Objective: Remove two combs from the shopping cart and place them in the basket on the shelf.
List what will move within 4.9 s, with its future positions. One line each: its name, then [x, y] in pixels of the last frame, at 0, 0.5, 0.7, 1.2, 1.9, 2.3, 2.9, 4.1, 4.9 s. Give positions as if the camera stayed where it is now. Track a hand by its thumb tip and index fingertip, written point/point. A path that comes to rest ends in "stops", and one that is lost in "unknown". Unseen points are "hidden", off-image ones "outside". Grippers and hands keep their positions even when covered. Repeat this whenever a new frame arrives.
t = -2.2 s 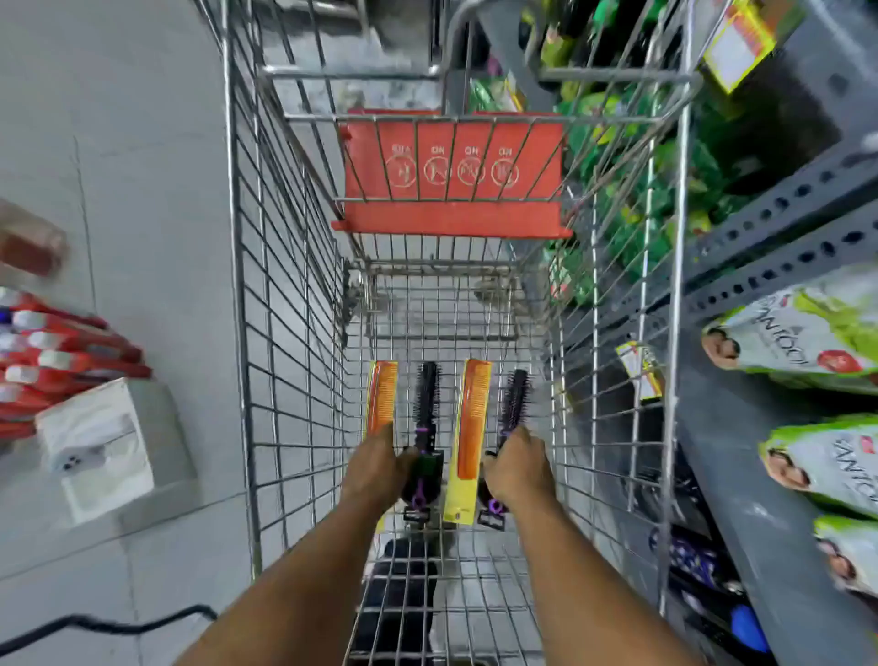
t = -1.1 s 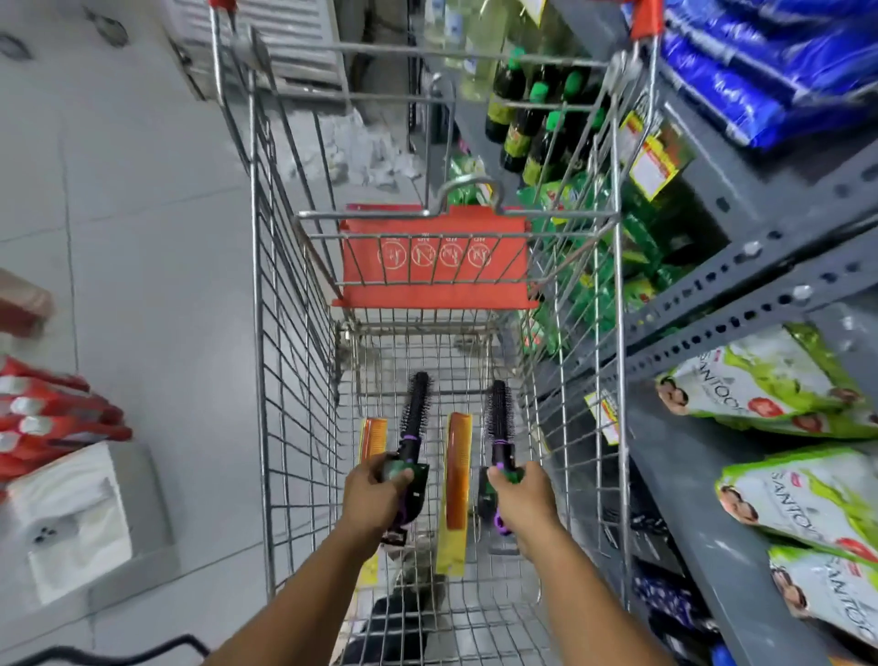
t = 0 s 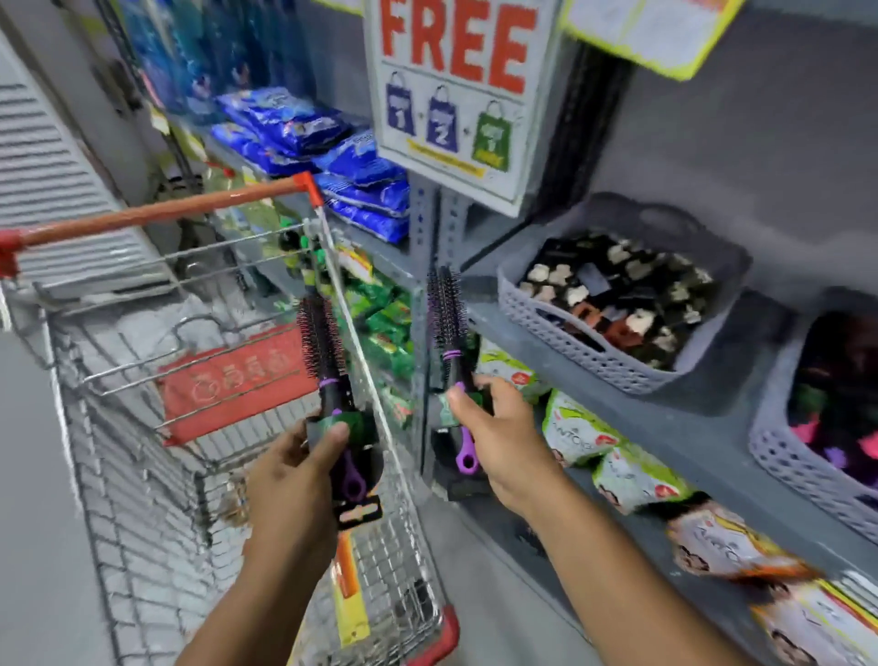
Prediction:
black and purple round hairbrush: [336, 398] [713, 379] outside outside outside outside stops
black and purple round hairbrush: [456, 373] [861, 412] outside outside outside outside stops
orange comb in yellow packaging: [280, 629] [280, 629] [280, 629] [280, 629] [280, 629] [280, 629] [280, 629] [291, 626] [297, 478]
orange comb in yellow packaging: [346, 577] [346, 577] [346, 577] [346, 577] [346, 577] [346, 577] [346, 577] [349, 545] [358, 445]
left hand: [344, 428]/[349, 420] [708, 414]/[725, 416] outside outside outside outside [242, 542]/[234, 537] [271, 591]/[269, 596] [262, 441]/[274, 439]
right hand: [450, 391]/[452, 385] [869, 434]/[820, 414] outside outside outside outside [337, 519]/[338, 508] [343, 535]/[348, 542] [346, 423]/[354, 437]

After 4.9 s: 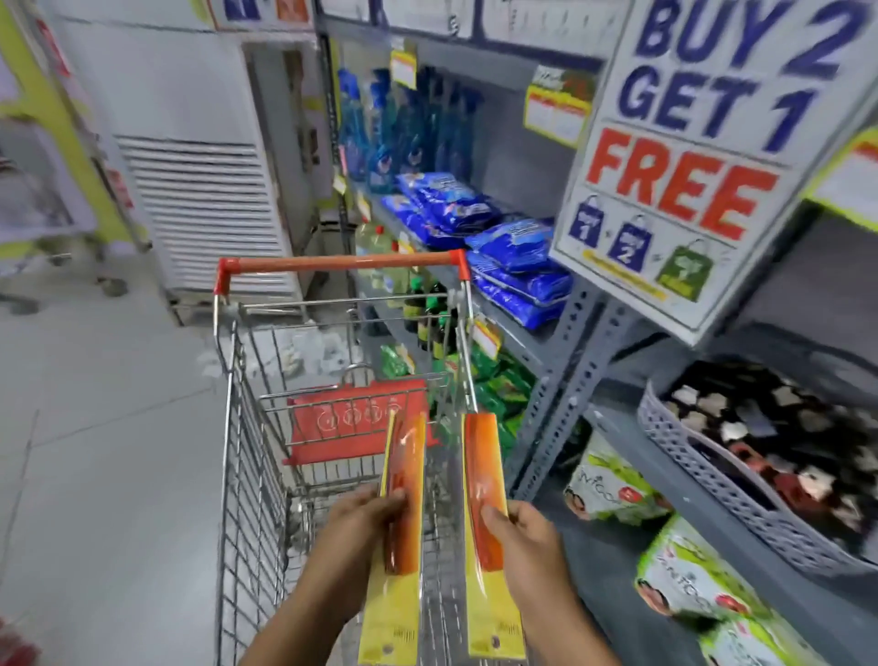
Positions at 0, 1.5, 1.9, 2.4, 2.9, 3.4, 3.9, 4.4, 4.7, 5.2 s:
orange comb in yellow packaging: [398, 536] outside outside outside outside outside outside outside outside outside
orange comb in yellow packaging: [487, 533] hidden hidden outside outside outside hidden hidden hidden hidden

